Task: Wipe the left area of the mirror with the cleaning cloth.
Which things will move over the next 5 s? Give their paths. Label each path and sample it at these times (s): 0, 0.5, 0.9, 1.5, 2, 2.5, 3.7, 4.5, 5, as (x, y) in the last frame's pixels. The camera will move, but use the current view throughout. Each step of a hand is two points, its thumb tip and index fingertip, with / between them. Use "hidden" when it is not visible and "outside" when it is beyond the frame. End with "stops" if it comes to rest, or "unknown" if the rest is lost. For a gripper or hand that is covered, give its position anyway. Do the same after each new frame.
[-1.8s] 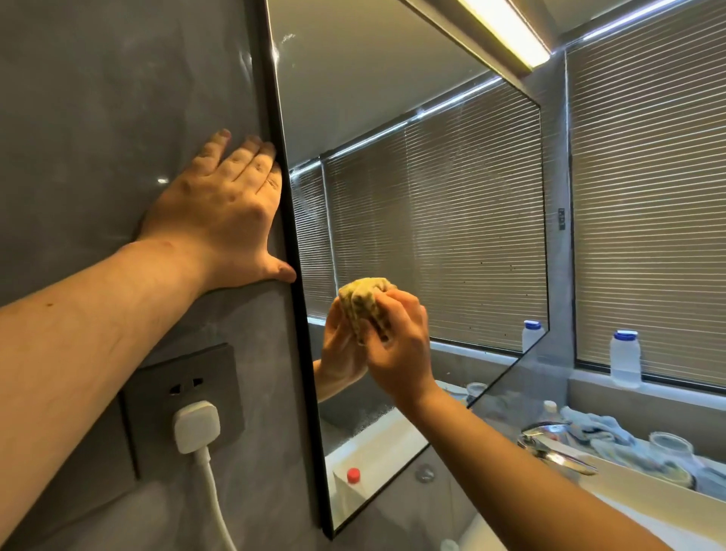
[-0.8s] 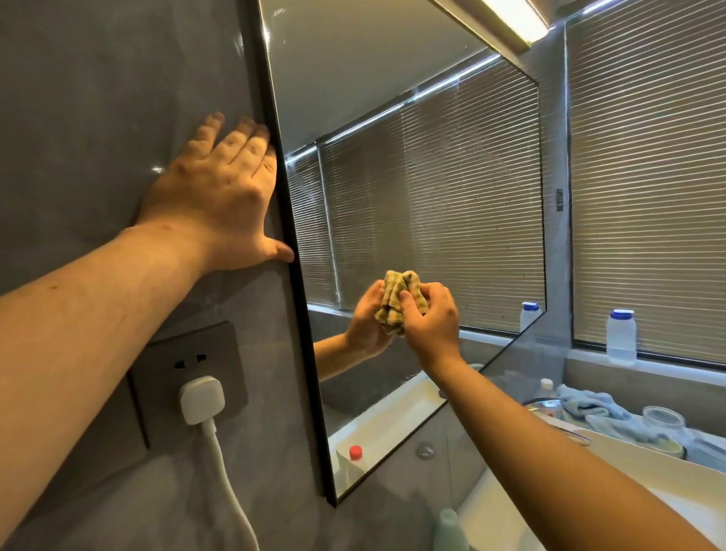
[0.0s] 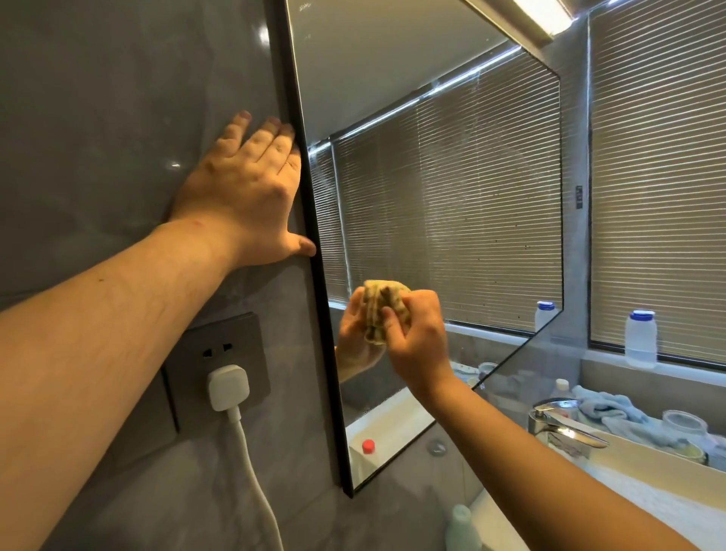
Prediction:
yellow-green checkered cleaning cloth: (388, 307) (346, 331) (339, 213) (447, 260) (400, 252) (396, 212) (445, 175) (345, 181) (378, 192)
left hand: (318, 247)/(287, 143) (318, 247)/(289, 142) (316, 246)/(288, 141) (316, 247)/(287, 142) (316, 248)/(286, 143) (314, 251)/(285, 147) (307, 258)/(278, 157) (312, 256)/(281, 156) (381, 206)/(351, 153)
right hand: (389, 307)/(393, 300) (353, 345)/(342, 327) (344, 220)/(347, 204) (439, 258)/(439, 268) (399, 256)/(400, 248) (400, 219)/(396, 211) (441, 183)/(439, 166) (346, 203)/(348, 172) (383, 195)/(384, 191)

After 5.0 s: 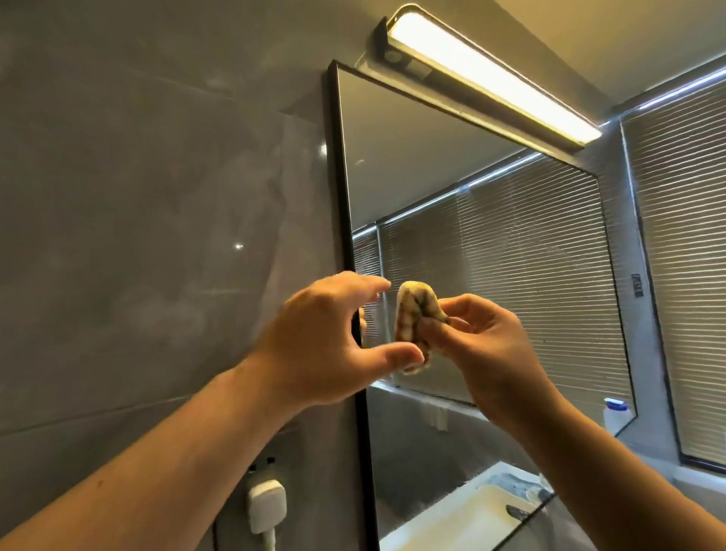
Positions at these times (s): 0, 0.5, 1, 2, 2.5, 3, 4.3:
yellow-green checkered cleaning cloth: (416, 320) (412, 311) (410, 316) (398, 281) (383, 283) (369, 160) (446, 143)
left hand: (418, 345)/(392, 286) (418, 298)/(401, 318) (415, 303)/(426, 293) (338, 295)/(316, 240) (331, 276)/(317, 241) (351, 254)/(331, 159) (352, 251)/(332, 155)
right hand: (420, 326)/(422, 317) (449, 250)/(456, 229) (432, 302)/(404, 274) (404, 299)/(408, 279) (390, 300)/(387, 266) (363, 187)/(364, 162) (434, 149)/(429, 162)

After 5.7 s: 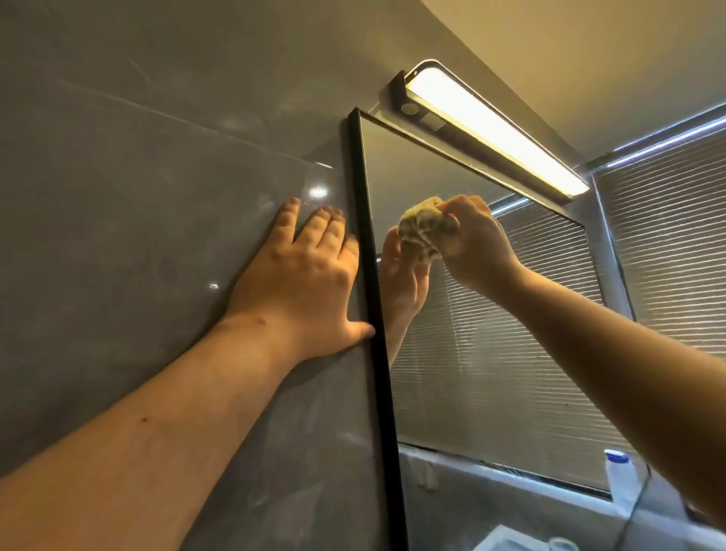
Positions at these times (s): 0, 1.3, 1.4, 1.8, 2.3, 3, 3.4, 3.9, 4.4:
yellow-green checkered cleaning cloth: (430, 225) outside outside outside outside outside (506, 519) (553, 526) (536, 437)
left hand: (382, 329)/(352, 225) (413, 511)/(379, 363) (411, 510)/(378, 363) (395, 498)/(366, 366) outside/(377, 394) (419, 541)/(382, 389) stops
right hand: (434, 232)/(441, 212) outside outside outside outside outside/(542, 544) (509, 531)/(517, 491) (555, 515)/(552, 499) (542, 448)/(544, 420)

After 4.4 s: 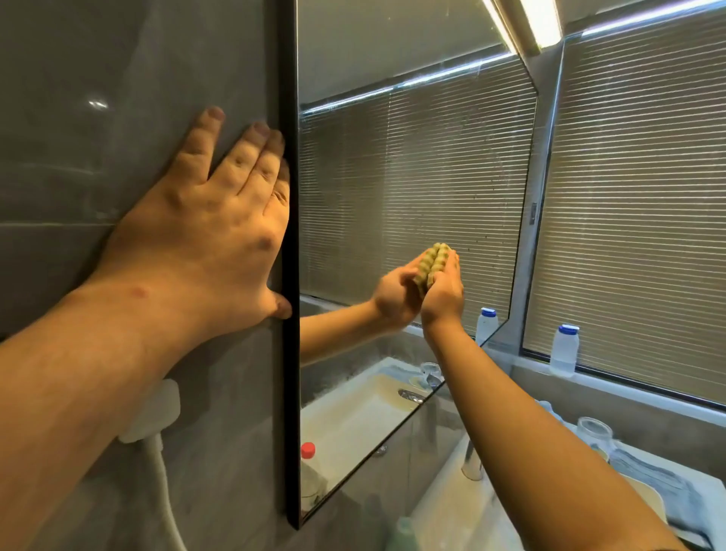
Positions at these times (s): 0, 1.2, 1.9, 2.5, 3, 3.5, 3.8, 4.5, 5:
yellow-green checkered cleaning cloth: (438, 262) (355, 258) (446, 227) (366, 154) (447, 166) (389, 16) outside (441, 57) outside
left hand: (311, 300)/(281, 151) (310, 297)/(286, 150) (316, 294)/(288, 152) (274, 290)/(261, 193) (426, 204)/(371, 136) (297, 150)/outside (299, 136)/outside (312, 114)/outside (303, 58)/outside
right hand: (440, 269)/(448, 252) (346, 296)/(359, 240) (441, 237)/(449, 217) (362, 178)/(376, 135) (444, 168)/(456, 157) (377, 35)/(380, 2) outside (443, 48)/(443, 50) outside

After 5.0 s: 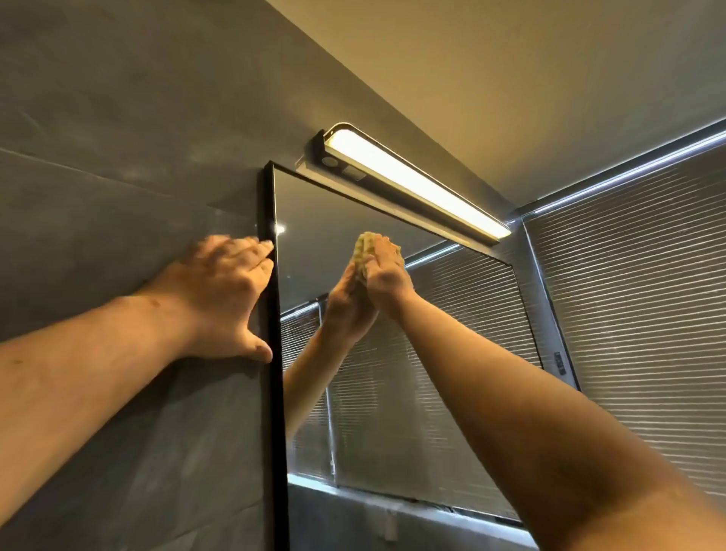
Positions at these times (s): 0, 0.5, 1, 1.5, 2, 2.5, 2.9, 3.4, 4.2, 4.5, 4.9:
yellow-green checkered cleaning cloth: (371, 252) (413, 261) (401, 241) (329, 203) (300, 299) (279, 173) (296, 217) (301, 330) (317, 500) outside outside
left hand: (285, 358)/(277, 255) (284, 349)/(277, 247) (288, 350)/(276, 246) (288, 345)/(278, 240) (289, 346)/(280, 246) (287, 346)/(275, 247) (280, 351)/(258, 286) (284, 434)/(262, 310) outside/(255, 437) outside/(260, 433) outside/(264, 419)
right hand: (370, 257)/(369, 241) (411, 252)/(406, 260) (399, 233)/(391, 245) (324, 215)/(325, 193) (303, 329)/(295, 285) (272, 178)/(275, 155) (290, 223)/(293, 197) (301, 358)/(298, 307) outside/(316, 473) outside/(329, 546) outside

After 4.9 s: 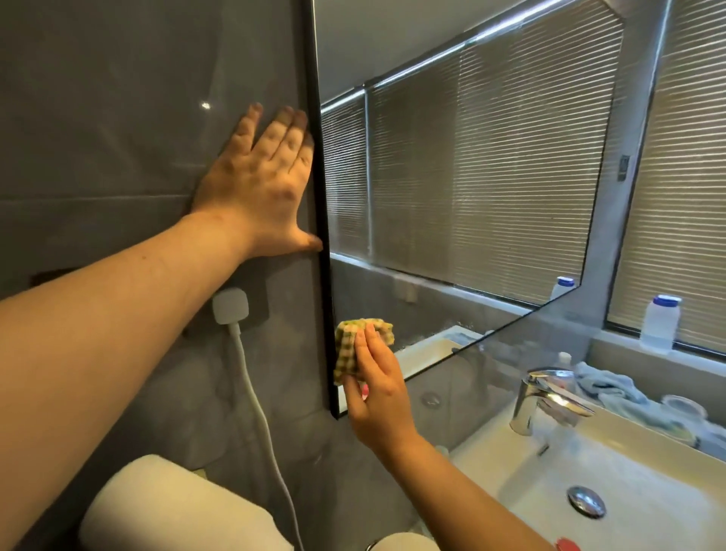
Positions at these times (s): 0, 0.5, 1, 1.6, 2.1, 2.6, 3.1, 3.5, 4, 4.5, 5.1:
yellow-green checkered cleaning cloth: (356, 345) (420, 353) (353, 393) (419, 345) (386, 380) (406, 356) (397, 358) (371, 337) (452, 324) (400, 334) (467, 333)
left hand: (331, 241)/(303, 128) (326, 243)/(301, 132) (329, 242)/(304, 131) (327, 240)/(303, 130) (327, 239)/(303, 132) (324, 238)/(304, 133) (328, 240)/(308, 131) (329, 237)/(308, 128) (442, 342)/(441, 332) (394, 333)/(407, 320) (455, 339)/(467, 332)
right hand: (351, 374)/(363, 328) (415, 363)/(435, 345) (338, 406)/(371, 379) (408, 353)/(431, 337) (400, 379)/(391, 365) (433, 350)/(414, 355) (409, 352)/(420, 348) (368, 344)/(381, 330) (461, 326)/(466, 313) (399, 344)/(409, 324) (465, 337)/(472, 329)

